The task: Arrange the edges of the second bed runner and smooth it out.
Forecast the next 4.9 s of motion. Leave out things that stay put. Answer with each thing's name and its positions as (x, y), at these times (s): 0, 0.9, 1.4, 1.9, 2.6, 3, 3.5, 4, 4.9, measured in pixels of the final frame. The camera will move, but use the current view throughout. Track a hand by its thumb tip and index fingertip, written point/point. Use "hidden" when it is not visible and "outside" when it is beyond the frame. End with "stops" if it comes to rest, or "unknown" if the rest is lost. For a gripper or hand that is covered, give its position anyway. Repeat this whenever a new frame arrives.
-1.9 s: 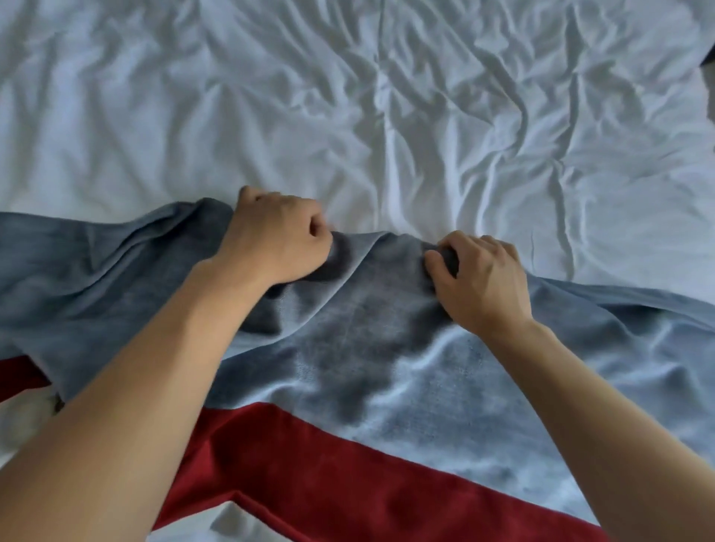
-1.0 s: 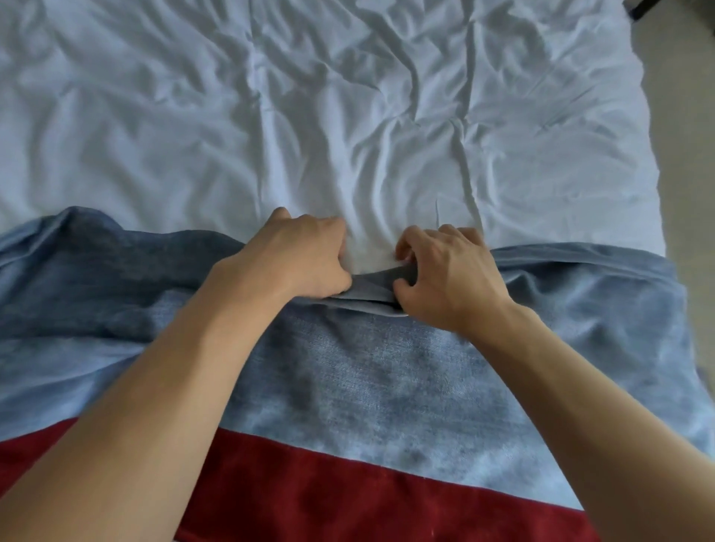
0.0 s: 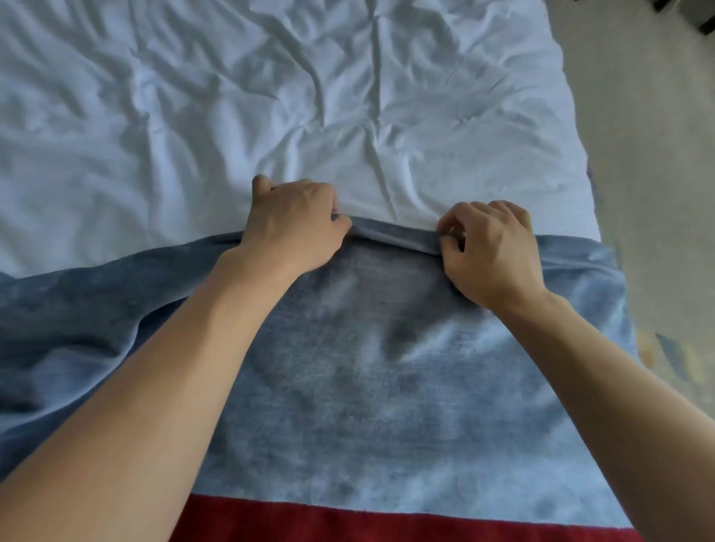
blue-grey bed runner with red stripe: (251, 402) (247, 332) (98, 405) (60, 423) (53, 416) (79, 382) outside outside outside
left hand: (347, 200)/(331, 213) (505, 206)/(490, 219) (141, 232)/(167, 248) (68, 288)/(58, 295) outside outside outside outside outside
right hand: (457, 234)/(446, 229) (590, 227)/(577, 217) (311, 199)/(310, 214) (217, 267)/(196, 258) (161, 227)/(165, 232) (116, 184)/(121, 175) outside outside outside

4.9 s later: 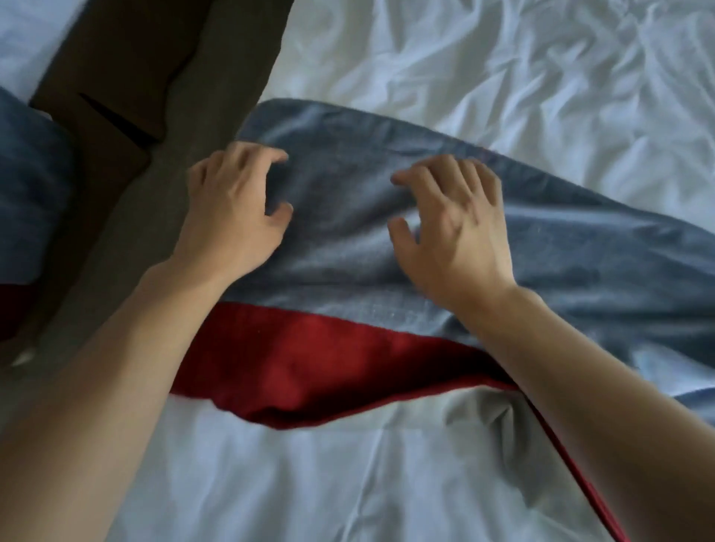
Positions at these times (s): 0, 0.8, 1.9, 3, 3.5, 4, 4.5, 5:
blue-grey bed runner with red stripe: (570, 291) (598, 361) outside outside outside outside outside outside
left hand: (290, 204)/(284, 156) (364, 426)/(365, 428) outside outside outside outside outside outside
right hand: (405, 215)/(406, 180) (532, 430)/(539, 401) outside outside outside outside outside outside

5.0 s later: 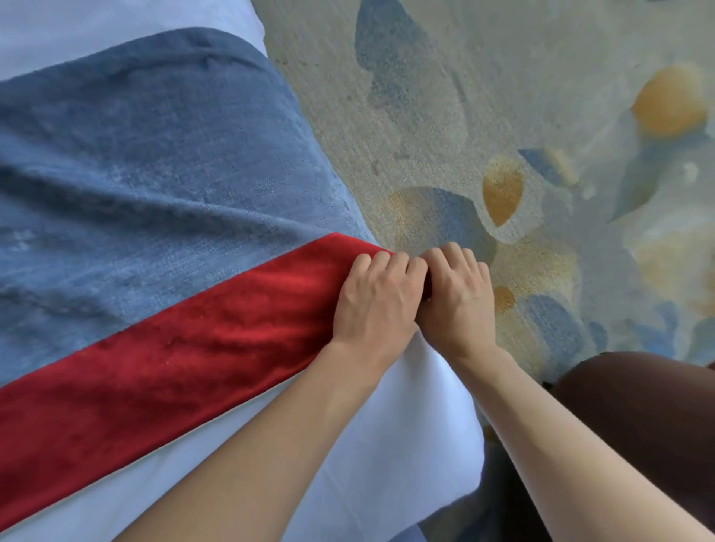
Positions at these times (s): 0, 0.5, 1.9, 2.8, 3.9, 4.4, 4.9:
blue-grey bed runner with red stripe: (112, 251) (9, 303) outside outside outside outside outside
left hand: (400, 283)/(414, 282) (366, 341)/(376, 341) (37, 521)/(42, 509) outside outside outside outside
right hand: (425, 279)/(429, 280) (402, 335)/(392, 321) (127, 501)/(105, 489) outside outside outside outside

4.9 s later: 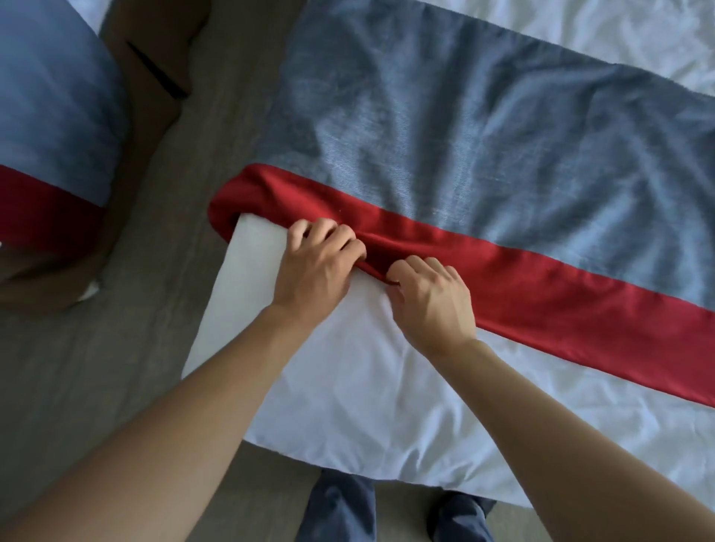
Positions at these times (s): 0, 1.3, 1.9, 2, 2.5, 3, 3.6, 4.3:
blue-grey bed runner with red stripe: (536, 196) (469, 180) (503, 186) (510, 191) (583, 217) (570, 224) (573, 248) (573, 248)
left hand: (343, 256)/(356, 257) (208, 260)/(220, 247) (201, 292)/(210, 284) (226, 295)/(235, 278) (427, 327)/(439, 334) (412, 341)/(427, 337) (544, 352)/(539, 334) (591, 172)/(582, 131)
right hand: (397, 287)/(398, 287) (277, 255)/(276, 246) (317, 292)/(307, 287) (355, 302)/(345, 293) (531, 353)/(526, 340) (583, 377)/(577, 373) (688, 398)/(687, 370) outside

